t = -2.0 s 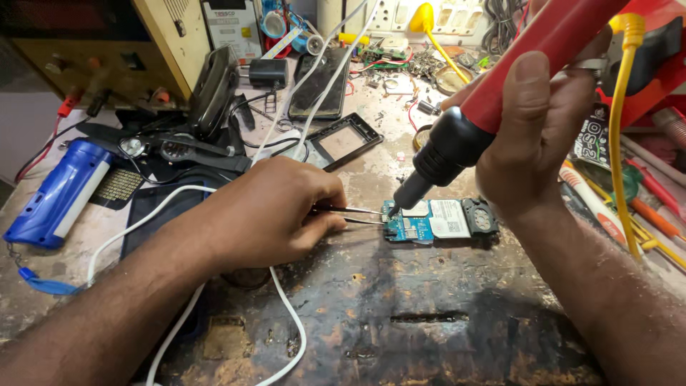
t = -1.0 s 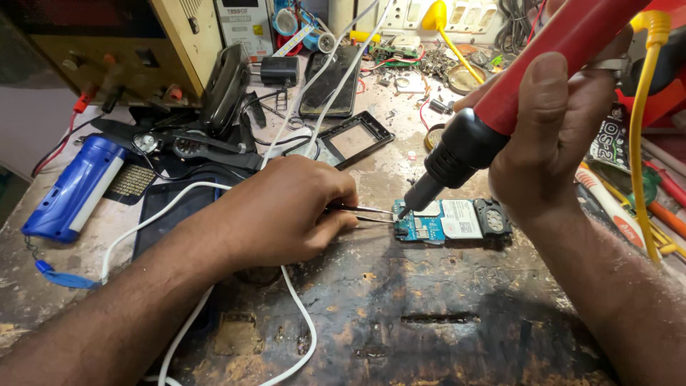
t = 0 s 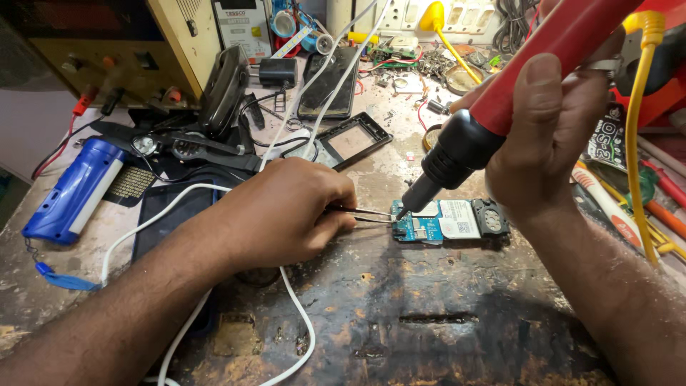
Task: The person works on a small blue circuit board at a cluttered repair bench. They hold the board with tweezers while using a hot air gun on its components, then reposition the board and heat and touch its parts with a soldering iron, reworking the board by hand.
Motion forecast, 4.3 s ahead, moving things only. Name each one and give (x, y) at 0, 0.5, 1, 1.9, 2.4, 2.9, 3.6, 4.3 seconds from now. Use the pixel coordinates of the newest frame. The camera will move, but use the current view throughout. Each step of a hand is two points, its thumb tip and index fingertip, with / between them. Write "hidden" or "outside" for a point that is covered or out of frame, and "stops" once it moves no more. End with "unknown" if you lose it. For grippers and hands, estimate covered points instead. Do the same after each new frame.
right hand: (538, 83)/(554, 32) (535, 86)/(555, 33) (536, 87)/(546, 46) (535, 91)/(545, 47) (534, 90)/(540, 52) (535, 84)/(546, 42) (534, 84)/(539, 51) (539, 86)/(540, 53)

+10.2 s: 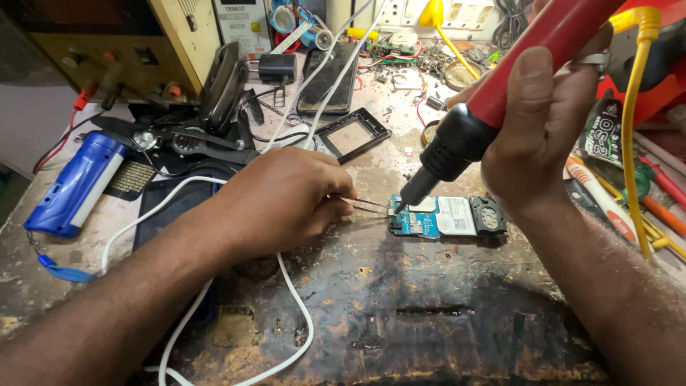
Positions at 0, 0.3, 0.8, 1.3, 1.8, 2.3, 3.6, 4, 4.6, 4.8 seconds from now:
red and black hot air gun: (497, 92) (495, 93) (491, 95) (491, 96) (493, 98) (493, 97) (504, 90) (543, 71) (537, 69) (538, 67)
metal tweezers: (350, 202) (345, 201) (342, 206) (343, 207) (344, 207) (345, 207) (353, 204) (344, 195) (331, 187) (323, 177)
tiny silver component: hidden hidden hidden hidden hidden hidden (387, 210) (375, 200) (341, 194) (341, 194)
left hand: (347, 214)/(345, 203) (341, 214)/(341, 199) (339, 217)/(338, 204) (339, 219)/(337, 206) (340, 221)/(338, 209) (342, 220)/(339, 208) (342, 211)/(342, 205) (335, 202)/(337, 198) (328, 197)/(323, 191) (324, 186)/(323, 171)
right hand: (532, 71)/(531, 40) (530, 72)/(531, 43) (526, 80)/(519, 56) (531, 77)/(524, 51) (529, 81)/(523, 51) (530, 80)/(516, 63) (544, 70)/(535, 62) (595, 68)/(584, 43) (587, 62)/(577, 40) (590, 62)/(588, 30)

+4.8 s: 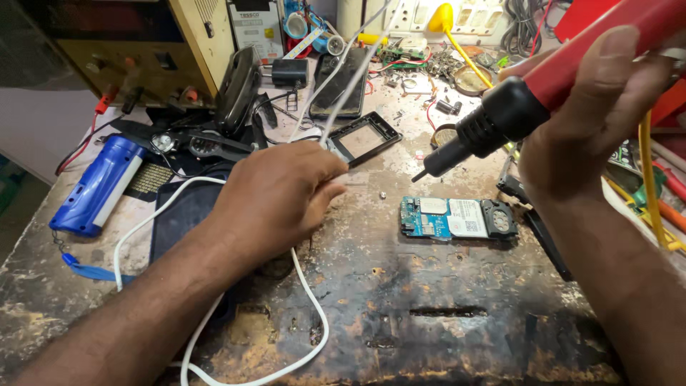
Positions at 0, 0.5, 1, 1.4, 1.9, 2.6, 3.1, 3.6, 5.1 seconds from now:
red and black hot air gun: (557, 72) outside outside outside outside outside stops
metal tweezers: (339, 180) (325, 163) (329, 221) (306, 224) (279, 225) (312, 217) (305, 208) (314, 203) (286, 214)
left hand: (341, 189)/(339, 174) (331, 185)/(320, 155) (327, 247)/(312, 229) (303, 250)/(292, 227) (303, 256)/(287, 208) (314, 236)/(318, 208) (318, 226)/(327, 174) (327, 217)/(321, 180) (445, 268)/(436, 204)
right hand: (611, 67)/(607, 35) (666, 24)/(644, 10) outside outside outside/(671, 111) (492, 288)/(530, 236) (446, 268)/(484, 190) (453, 266)/(490, 195) (473, 246)/(490, 198)

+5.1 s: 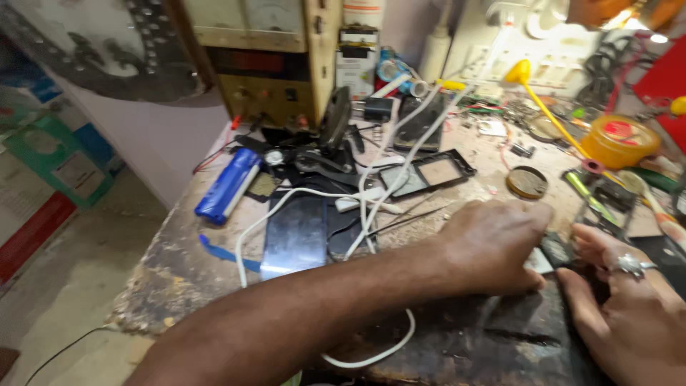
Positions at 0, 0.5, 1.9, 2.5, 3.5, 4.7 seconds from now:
blue phone circuit board: (539, 257) (530, 253) (577, 220) (584, 251) (565, 260) (534, 258)
left hand: (538, 284)/(531, 228) (544, 288)/(528, 209) (551, 225)/(538, 142) (552, 285)/(558, 216) (572, 304)/(562, 229) (541, 304)/(543, 241)
right hand: (563, 270)/(581, 229) (577, 278)/(586, 249) (597, 282)/(674, 226) (614, 290)/outside (582, 290)/(645, 217) (663, 119)/(666, 135)

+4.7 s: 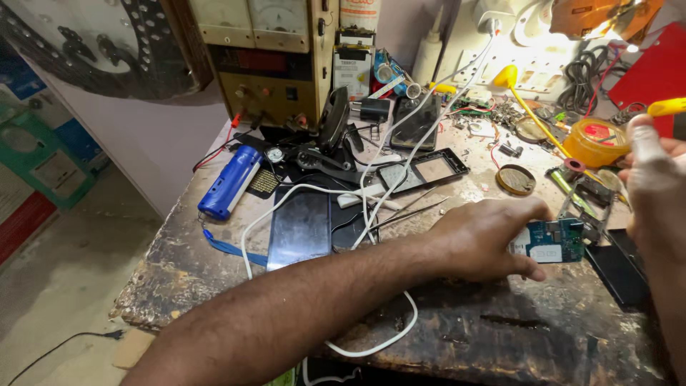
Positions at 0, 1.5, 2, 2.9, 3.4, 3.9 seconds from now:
blue phone circuit board: (536, 240) (515, 234) (498, 233) (485, 218) stops
yellow soldering iron: (662, 108) outside outside (658, 191) (657, 271) (654, 276)
left hand: (543, 280)/(543, 226) (501, 256)/(505, 229) (484, 253)/(494, 220) (474, 237)/(488, 210) (478, 246)/(490, 207) (477, 233)/(496, 202)
right hand: (644, 120)/(645, 134) outside outside (670, 177)/(667, 180) outside (685, 275)/(673, 281)

